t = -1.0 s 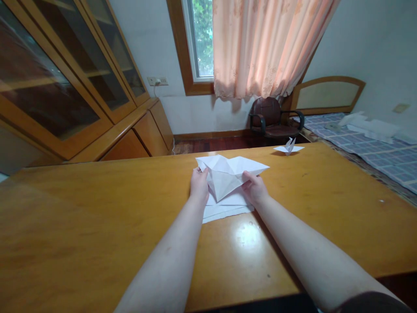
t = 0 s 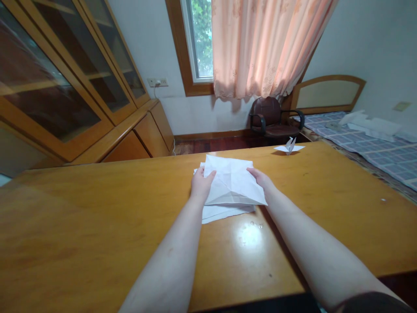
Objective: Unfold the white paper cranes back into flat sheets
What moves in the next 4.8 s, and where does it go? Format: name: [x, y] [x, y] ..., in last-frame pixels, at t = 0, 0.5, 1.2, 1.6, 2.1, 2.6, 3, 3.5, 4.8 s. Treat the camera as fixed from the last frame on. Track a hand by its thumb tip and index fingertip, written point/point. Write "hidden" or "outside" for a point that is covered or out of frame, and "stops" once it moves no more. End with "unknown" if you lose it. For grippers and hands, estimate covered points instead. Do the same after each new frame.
white origami crane paper: [231, 181] [225, 183] [222, 180] [220, 185] stops
white origami crane paper: [289, 148] [289, 148] [289, 148] [289, 148] [289, 148] [265, 160] [237, 175] [224, 181] [222, 181]
left hand: [216, 172]/[211, 169] [215, 183]/[213, 165] [215, 186]/[223, 172] [227, 188]/[217, 173] [227, 188]/[217, 173] [227, 188]/[217, 174] [223, 176]/[226, 172] [223, 175]/[223, 172] [219, 171]/[216, 165]
right hand: [245, 170]/[241, 171] [243, 176]/[243, 168] [233, 184]/[230, 178] [228, 191]/[228, 176] [289, 152]/[301, 152] unknown

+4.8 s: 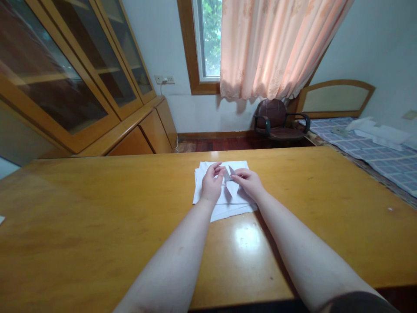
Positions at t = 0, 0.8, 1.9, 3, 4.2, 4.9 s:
white origami crane paper: [228, 181] [235, 172] [234, 173] [232, 178] [239, 168] [230, 170]
left hand: [224, 171]/[221, 165] [231, 180]/[230, 169] [232, 174]/[230, 173] [230, 174]/[232, 174] [224, 177]/[228, 172] [223, 172]/[221, 170]
right hand: [232, 177]/[232, 179] [237, 172]/[235, 171] [236, 173]/[236, 177] [234, 175]/[232, 176] [244, 167]/[242, 166] [241, 169]/[240, 169]

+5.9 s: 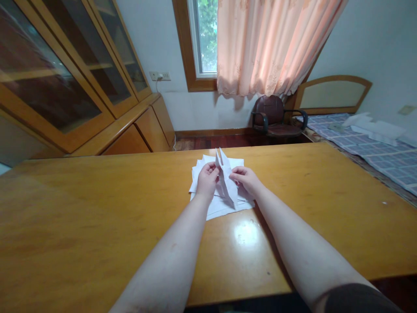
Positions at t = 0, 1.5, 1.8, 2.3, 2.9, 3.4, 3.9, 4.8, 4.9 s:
white origami crane paper: [225, 178] [230, 172] stops
left hand: [220, 167]/[218, 165] [227, 172]/[220, 165] [226, 171]/[219, 165] [227, 172]/[217, 166] [224, 169]/[217, 167] [221, 167]/[216, 167] [228, 177]/[222, 171] [216, 170]/[216, 169] [214, 170]/[216, 168]
right hand: [230, 175]/[231, 177] [231, 172]/[236, 167] [229, 175]/[232, 168] [229, 174]/[231, 167] [235, 167]/[235, 167] [234, 168]/[238, 169] [232, 171]/[234, 170] [238, 166]/[240, 167] [239, 165]/[241, 166]

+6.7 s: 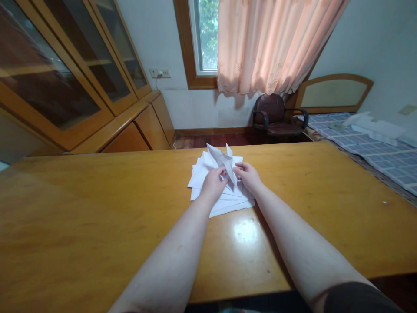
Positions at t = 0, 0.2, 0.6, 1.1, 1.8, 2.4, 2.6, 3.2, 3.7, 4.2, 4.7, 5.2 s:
left hand: [226, 180]/[229, 170] [225, 171]/[228, 166] [227, 170]/[225, 164] [227, 171]/[226, 164] [224, 167]/[224, 164] [219, 166]/[218, 163] [218, 165]/[218, 163] [218, 164]/[219, 162] [223, 166]/[223, 164] [224, 167]/[225, 165] [226, 169]/[227, 166] [220, 165]/[220, 162]
right hand: [233, 168]/[234, 166] [235, 167]/[237, 164] [233, 169]/[236, 165] [237, 166]/[238, 162] [240, 171]/[237, 166] [243, 161]/[241, 163] [241, 164]/[235, 165] [236, 169]/[233, 162] [235, 170]/[232, 162] [236, 168]/[235, 163] [237, 166]/[236, 164] [247, 162]/[245, 163]

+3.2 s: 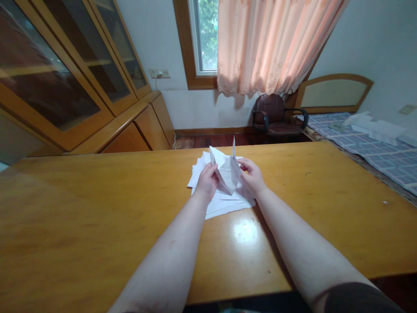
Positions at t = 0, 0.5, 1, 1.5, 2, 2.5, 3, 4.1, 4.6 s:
left hand: [218, 165]/[219, 162] [222, 166]/[223, 164] [224, 167]/[225, 165] [226, 169]/[227, 166] [219, 165]/[220, 162] [213, 162]/[212, 159] [213, 163]/[212, 160] [214, 177]/[206, 164] [216, 176]/[204, 167]
right hand: [235, 169]/[233, 162] [235, 170]/[232, 163] [236, 168]/[235, 163] [237, 166]/[236, 164] [246, 162]/[245, 163] [256, 157]/[252, 156] [259, 155]/[243, 160] [238, 174]/[243, 162] [226, 185]/[226, 170]

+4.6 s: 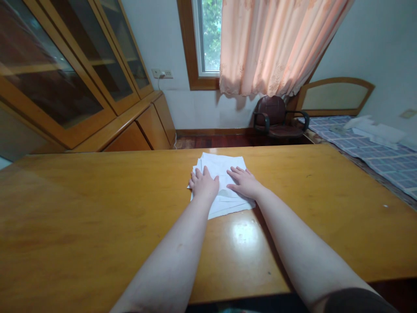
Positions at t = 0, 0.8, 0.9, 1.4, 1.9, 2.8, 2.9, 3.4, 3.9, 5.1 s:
white origami crane paper: [225, 174] [228, 172] [228, 172] [230, 175] stops
stack of creased white sheets: [224, 194] [224, 194] [224, 194] [233, 195] [234, 195] [237, 197] [237, 197] [235, 196] [236, 196] [238, 192]
left hand: [217, 176]/[206, 168] [220, 180]/[217, 170] [215, 179]/[208, 169] [212, 171]/[205, 166] unknown
right hand: [227, 186]/[227, 171] [229, 181]/[232, 168] [232, 178]/[237, 166] [238, 176]/[247, 163] [242, 173]/[249, 161] [250, 168]/[261, 165] [249, 170]/[261, 167] [247, 169]/[259, 165] [251, 167]/[254, 167] [250, 170]/[252, 166]

